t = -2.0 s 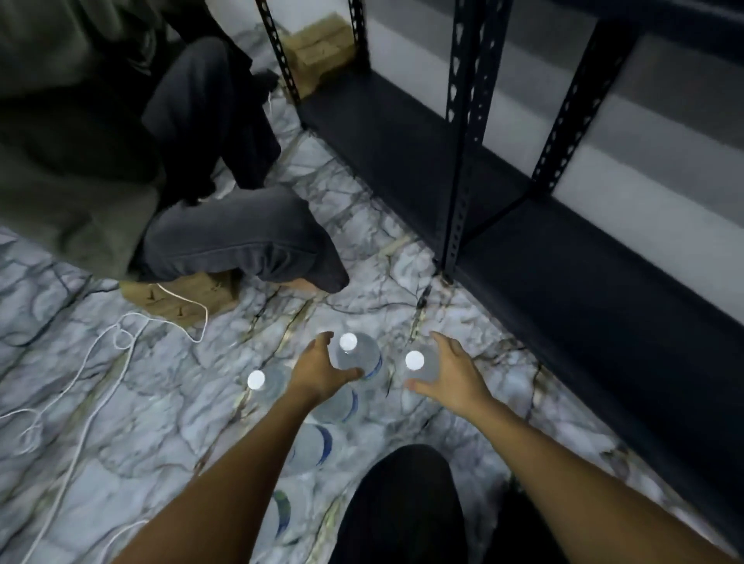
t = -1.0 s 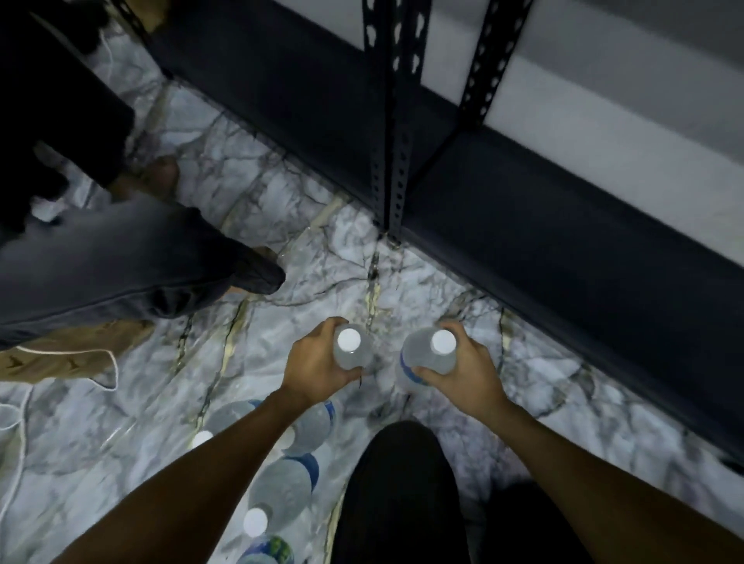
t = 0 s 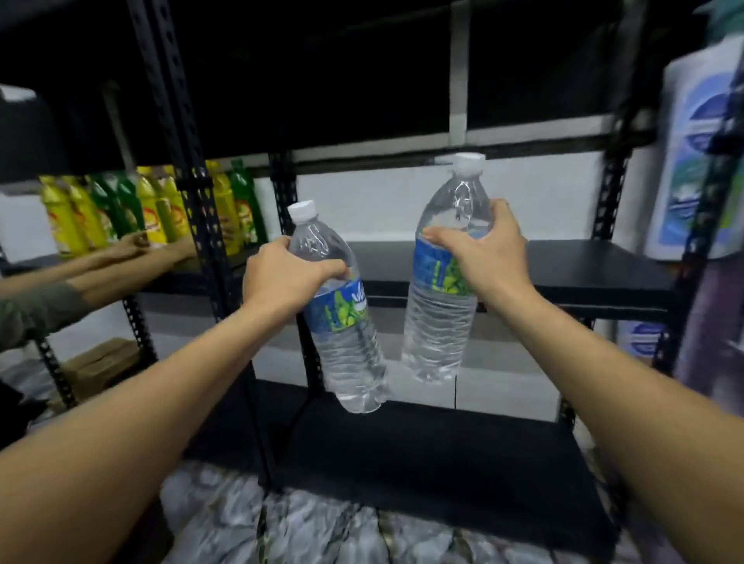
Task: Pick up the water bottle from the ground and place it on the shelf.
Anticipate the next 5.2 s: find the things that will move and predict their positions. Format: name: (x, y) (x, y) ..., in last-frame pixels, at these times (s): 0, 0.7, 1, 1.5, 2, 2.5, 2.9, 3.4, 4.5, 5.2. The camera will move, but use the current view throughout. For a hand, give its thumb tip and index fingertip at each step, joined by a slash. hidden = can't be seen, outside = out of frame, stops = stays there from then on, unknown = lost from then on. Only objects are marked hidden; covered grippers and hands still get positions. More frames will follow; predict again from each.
clear water bottle with blue label: (448, 270) (510, 168) (493, 179) (480, 174) (482, 169) (483, 173) (484, 175) (485, 173) (486, 186) (493, 184)
clear water bottle with blue label: (338, 309) (405, 170) (411, 173) (412, 187) stops
left hand: (348, 269)/(319, 258) (423, 135)/(402, 133) (426, 145)/(410, 142) (428, 166)/(412, 156) (425, 147)/(406, 151) (431, 157)/(401, 141) (491, 137)/(466, 137) (481, 134)/(464, 140) (484, 218)/(466, 197) (494, 222)/(485, 200)
right hand: (428, 230)/(462, 214) (488, 131)/(516, 120) (478, 152)/(498, 142) (464, 147)/(481, 146) (482, 128)/(495, 139) (486, 138)/(493, 143) (508, 142)/(493, 141) (506, 144)/(494, 140) (486, 220)/(504, 195) (495, 220)/(513, 203)

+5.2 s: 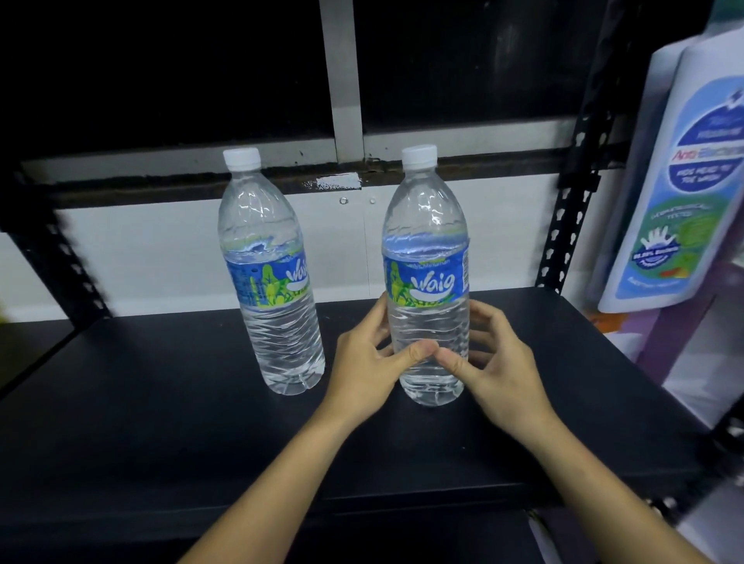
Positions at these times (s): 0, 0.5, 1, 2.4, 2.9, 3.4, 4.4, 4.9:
clear water bottle with blue label: (427, 281) (465, 258) (458, 239) (441, 238) stops
clear water bottle with blue label: (271, 279) (271, 279) (271, 279) (266, 279) (273, 282) (301, 281) (459, 285) (477, 264)
left hand: (431, 345)/(410, 293) (471, 313)/(455, 270) (465, 289)/(450, 254) (277, 336)/(239, 303) (289, 338)/(253, 288) (309, 347)/(284, 295) (443, 357)/(422, 289) (459, 332)/(434, 283)
right hand: (436, 355)/(459, 305) (469, 320)/(481, 275) (462, 292)/(471, 259) (306, 301)/(323, 281) (298, 312)/(294, 291) (318, 348)/(339, 309) (469, 365)/(484, 301) (487, 344)/(505, 307)

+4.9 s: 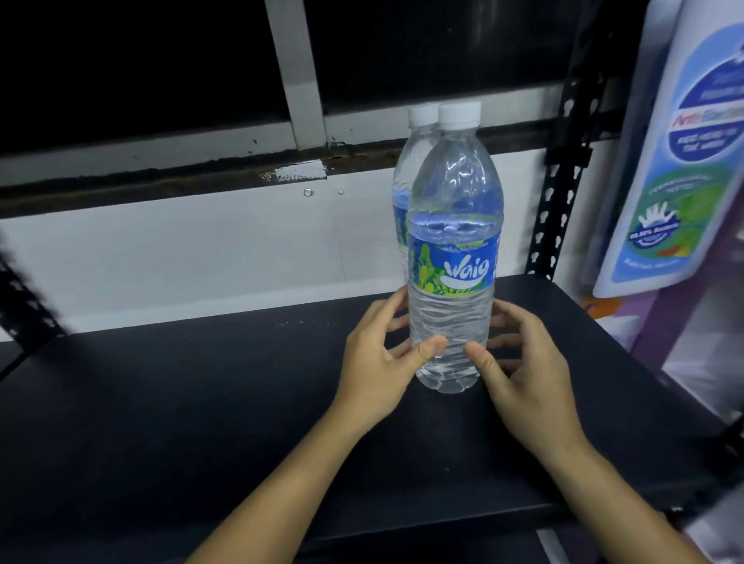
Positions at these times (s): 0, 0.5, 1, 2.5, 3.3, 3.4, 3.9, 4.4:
left hand: (438, 338)/(408, 282) (441, 336)/(409, 287) (434, 384)/(412, 322) outside outside outside unknown
right hand: (470, 348)/(488, 305) (470, 348)/(491, 303) (481, 357)/(496, 321) outside outside outside unknown

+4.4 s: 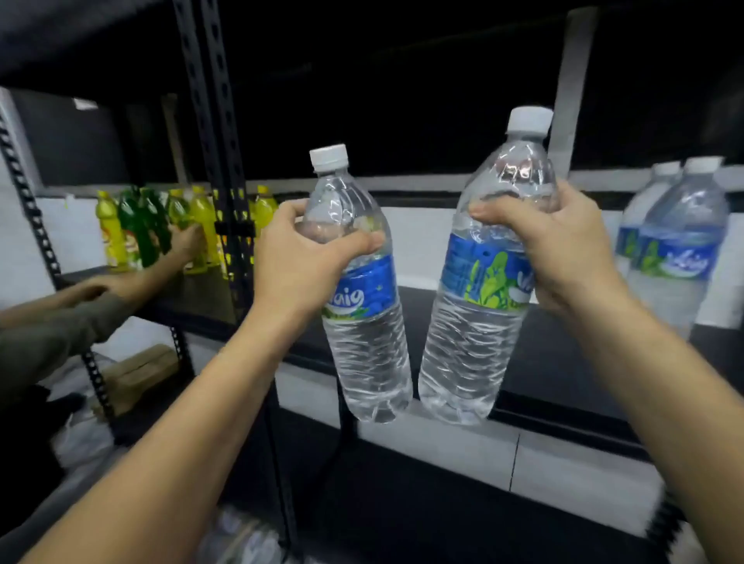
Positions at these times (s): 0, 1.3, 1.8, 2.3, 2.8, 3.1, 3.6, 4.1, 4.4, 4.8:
clear water bottle with blue label: (488, 273) (488, 239) (491, 240) (493, 244) (495, 244) (495, 242) (507, 238) (509, 235) (510, 232) (519, 186)
clear water bottle with blue label: (359, 288) (398, 253) stops
left hand: (378, 238)/(330, 217) (421, 211)/(397, 199) (431, 262)/(416, 234) (495, 312)/(468, 275) (489, 307)/(472, 274) (484, 301)/(481, 271) (498, 285)/(498, 264) (502, 276)/(498, 260) (501, 283)/(498, 262) (458, 282)/(457, 257)
right hand: (473, 213)/(494, 192) (470, 214)/(496, 198) (505, 253)/(510, 242) (502, 293)/(511, 272) (497, 308)/(513, 272) (496, 307)/(505, 274) (504, 290)/(509, 270) (507, 282)/(511, 270) (510, 284)/(517, 276) (468, 284)/(473, 285)

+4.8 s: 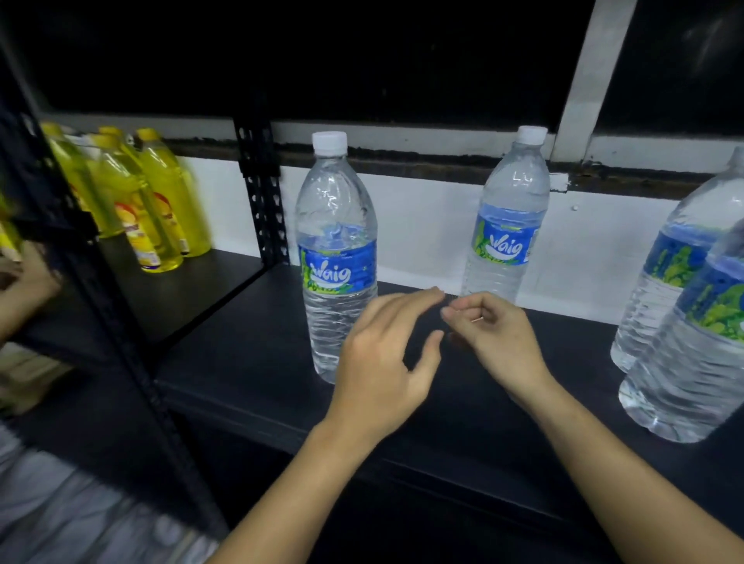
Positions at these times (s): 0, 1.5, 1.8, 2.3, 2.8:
clear water bottle with blue label: (337, 263) (445, 279) (475, 282) (498, 270) (499, 265)
left hand: (433, 331)/(433, 293) (432, 357)/(417, 304) (450, 367)/(446, 323) (467, 342)/(467, 300) (469, 336)/(466, 294)
right hand: (445, 312)/(451, 312) (455, 256)/(476, 222) (486, 343)/(482, 307) (492, 336)/(501, 296) (494, 329)/(503, 292)

